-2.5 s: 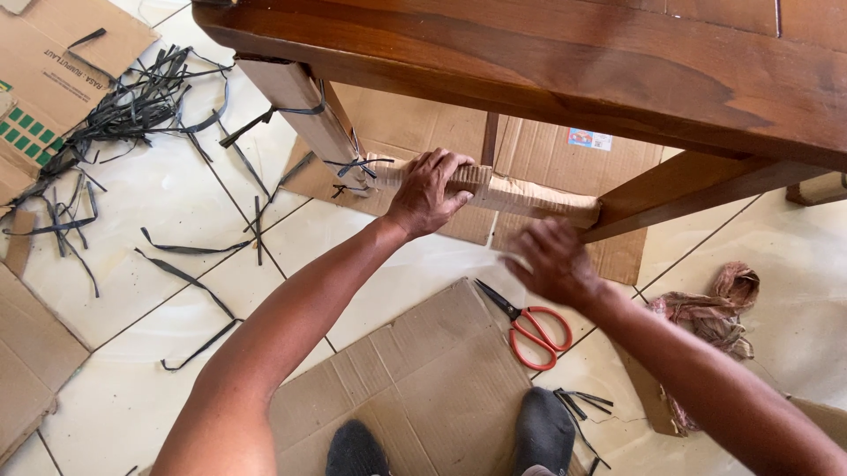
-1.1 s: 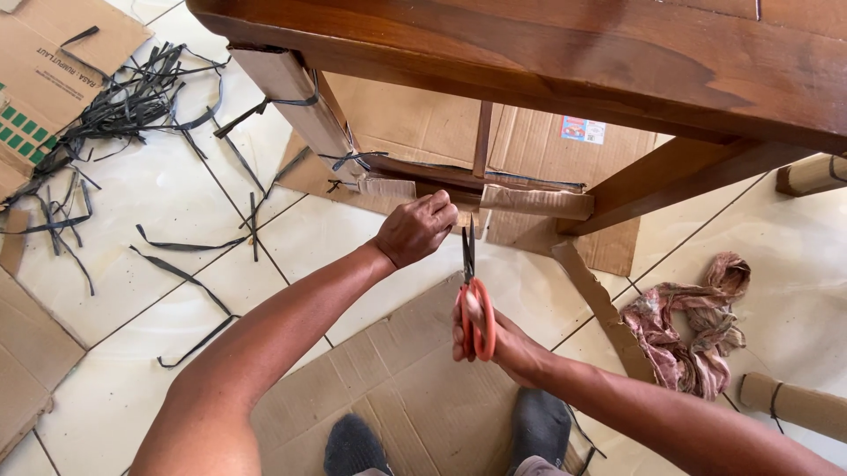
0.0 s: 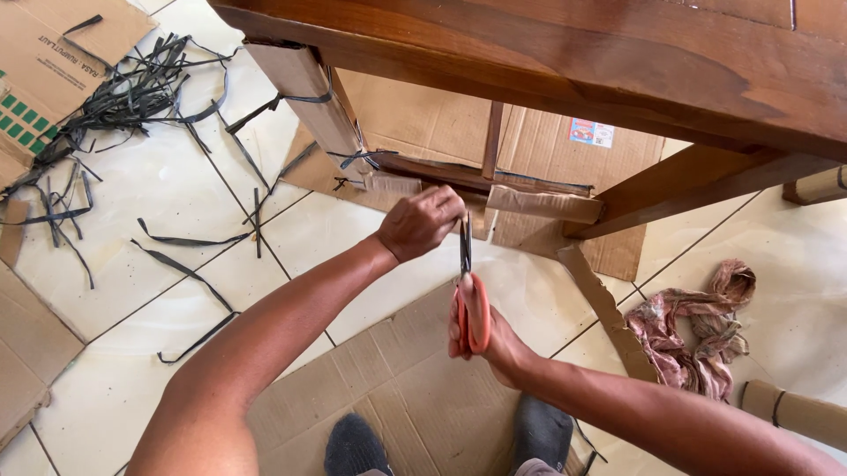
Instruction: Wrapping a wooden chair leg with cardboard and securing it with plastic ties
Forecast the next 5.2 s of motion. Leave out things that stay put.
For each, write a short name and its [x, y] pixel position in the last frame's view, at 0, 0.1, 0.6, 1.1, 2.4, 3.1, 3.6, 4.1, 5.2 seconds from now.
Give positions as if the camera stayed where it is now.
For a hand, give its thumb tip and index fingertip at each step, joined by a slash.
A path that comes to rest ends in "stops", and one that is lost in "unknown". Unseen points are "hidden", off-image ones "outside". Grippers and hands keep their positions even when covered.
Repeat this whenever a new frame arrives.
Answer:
red-handled scissors: [470, 292] [471, 316] [485, 321] stops
corrugated cardboard wrapping strip: [484, 206] [487, 192] [484, 182] [486, 178] [484, 180] stops
left hand: [456, 213]/[454, 214] [457, 186]/[457, 191] [468, 169]/[468, 163] [470, 163]/[469, 161] [440, 203]/[452, 169] [459, 195]/[447, 174] [467, 201]/[449, 173] [468, 197]/[454, 178] [467, 192]/[453, 180]
right hand: [465, 276]/[450, 315] [468, 319]/[452, 334] [494, 335]/[496, 315] [515, 199]/[507, 176] [496, 205]/[513, 191] [485, 217]/[511, 188] [481, 207]/[510, 189] [482, 206]/[511, 191] [481, 200]/[506, 190]

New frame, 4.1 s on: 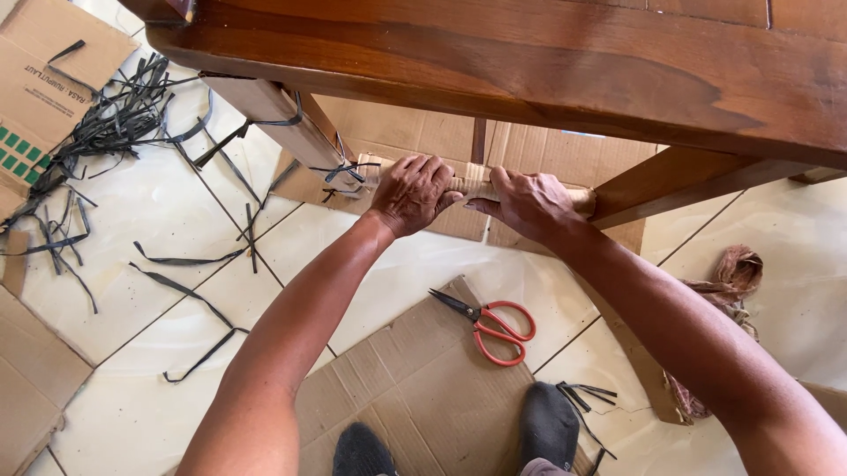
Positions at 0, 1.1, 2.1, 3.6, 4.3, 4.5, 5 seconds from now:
left hand: [460, 196]/[445, 177] [459, 191]/[444, 179] [461, 194]/[444, 178] [454, 206]/[454, 154] [332, 298]/[338, 281] [299, 293]/[298, 283] [280, 275]/[257, 275]
right hand: [474, 205]/[504, 188] [473, 198]/[499, 187] [492, 209]/[527, 190] [494, 213]/[520, 162] [485, 332]/[488, 309] [489, 324]/[493, 303] [484, 318]/[479, 298]

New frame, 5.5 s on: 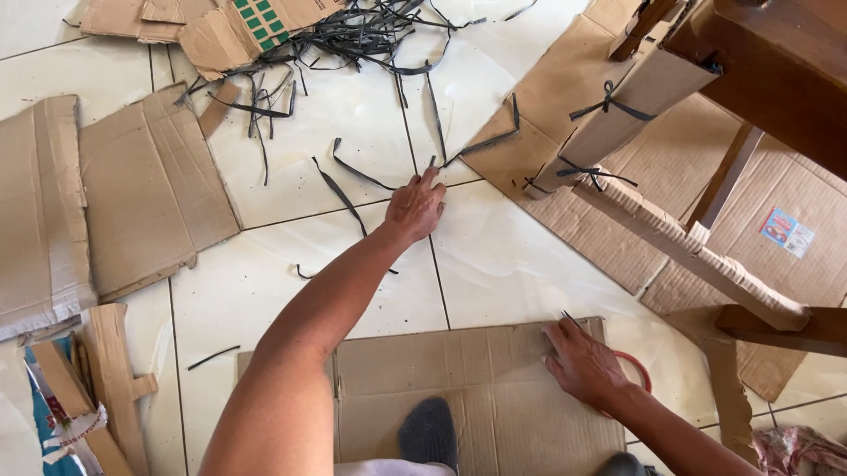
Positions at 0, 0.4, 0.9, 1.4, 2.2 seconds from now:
black plastic tie: [441, 135] [441, 135] [441, 135] [435, 161] [615, 291]
left hand: [436, 202]/[436, 193] [434, 202]/[431, 195] [418, 212]/[410, 200] [422, 211]/[422, 205] [582, 331]/[567, 317]
right hand: [549, 359]/[549, 331] [543, 350]/[549, 333] [543, 351]/[550, 340] [543, 358]/[546, 347] [592, 314]/[582, 313]

